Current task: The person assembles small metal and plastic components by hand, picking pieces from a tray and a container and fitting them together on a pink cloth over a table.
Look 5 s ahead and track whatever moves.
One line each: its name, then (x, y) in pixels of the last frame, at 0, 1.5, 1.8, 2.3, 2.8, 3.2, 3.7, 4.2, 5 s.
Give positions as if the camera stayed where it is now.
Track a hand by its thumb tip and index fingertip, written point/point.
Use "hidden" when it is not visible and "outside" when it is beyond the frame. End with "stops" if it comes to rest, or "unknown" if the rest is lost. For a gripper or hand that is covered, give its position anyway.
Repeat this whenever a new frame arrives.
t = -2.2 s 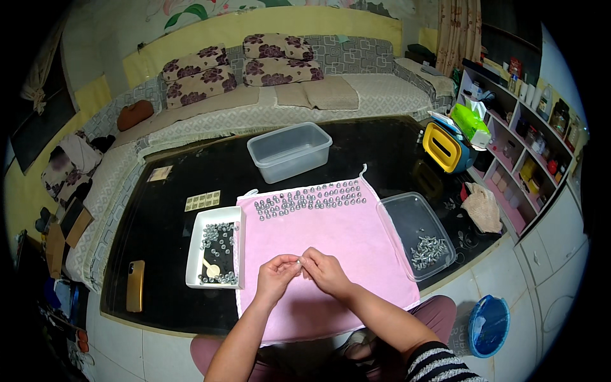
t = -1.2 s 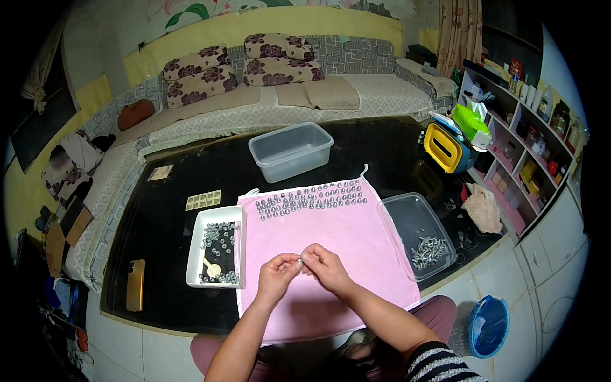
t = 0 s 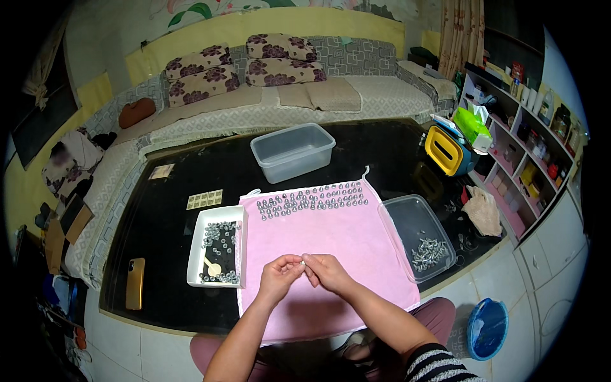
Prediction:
silver bolt with nut: (303, 264) (265, 222) (260, 223) stops
small silver nut: hidden hidden hidden hidden (226, 278) (228, 260) (281, 262) (290, 259) (290, 258)
small silver bolt: hidden hidden hidden hidden hidden hidden hidden (323, 256) (292, 256)
left hand: (302, 266)/(302, 260) (224, 273)/(217, 264) (229, 277)/(225, 268) (227, 281)/(226, 272) (221, 277)/(224, 274) (224, 267)/(225, 260) (279, 265)/(282, 257) (288, 259)/(293, 257) (286, 260)/(289, 254)
right hand: (305, 257)/(308, 274) (275, 221)/(271, 222) (269, 222)/(266, 223) (268, 222)/(264, 223) (274, 226)/(272, 225) (379, 225)/(378, 221) (424, 233)/(424, 227) (327, 249)/(327, 246) (294, 253)/(292, 251)

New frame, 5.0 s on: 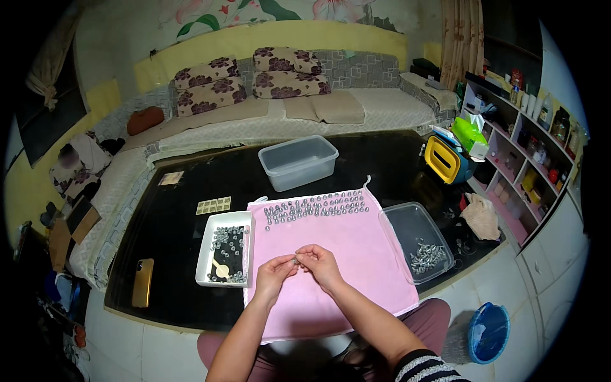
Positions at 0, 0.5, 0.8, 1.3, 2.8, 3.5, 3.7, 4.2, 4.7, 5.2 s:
right hand: (299, 256)/(297, 254) (296, 256)/(294, 254) (293, 257)/(292, 255) (292, 256)/(294, 261) (299, 260)/(304, 260) (295, 269)/(297, 262) (296, 265)/(297, 259) (292, 260)/(297, 258) (294, 259)/(296, 260) (295, 256)/(295, 260)

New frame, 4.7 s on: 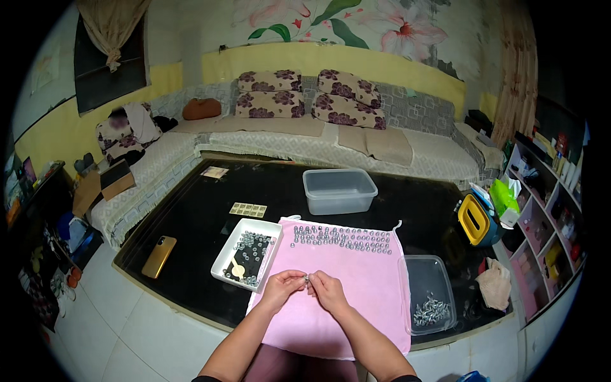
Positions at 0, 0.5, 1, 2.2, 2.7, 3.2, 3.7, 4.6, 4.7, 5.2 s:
left hand: (303, 280)/(304, 276) (305, 280)/(306, 275) (305, 280)/(306, 277) (305, 279)/(307, 276) (306, 280)/(307, 276) (306, 280)/(307, 276) (307, 280)/(308, 277) (310, 285)/(313, 282) (311, 288)/(314, 285) (307, 286)/(308, 281)

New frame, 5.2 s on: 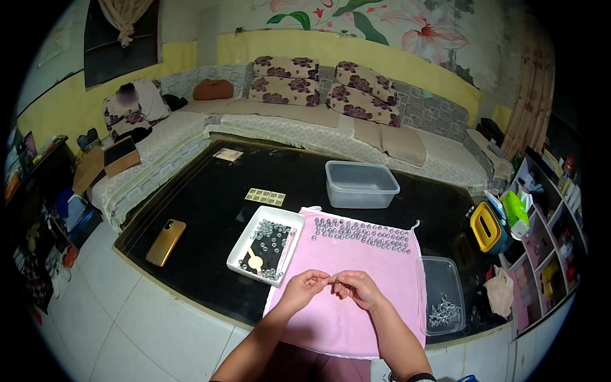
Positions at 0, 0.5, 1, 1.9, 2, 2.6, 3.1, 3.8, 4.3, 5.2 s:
small silver nut: (330, 280) (331, 251) (317, 240) stops
small silver bolt: (331, 280) (331, 250) (317, 239) stops
small silver bolt: hidden hidden hidden hidden hidden hidden (436, 287) (338, 283) stops
left hand: (326, 282)/(327, 276) (320, 289)/(319, 285) (300, 306)/(301, 302) (275, 251)/(272, 248) (276, 249)/(273, 246) (336, 285)/(337, 282) (337, 289)/(338, 283) (332, 277)/(333, 272) stops
right hand: (340, 277)/(332, 282) (336, 250)/(334, 249) (319, 240)/(318, 237) (369, 288)/(366, 285) (374, 289)/(371, 286) (452, 299)/(453, 293) (436, 289)/(438, 287) (341, 283)/(342, 281) (338, 282)/(339, 281) (343, 279)/(340, 276)

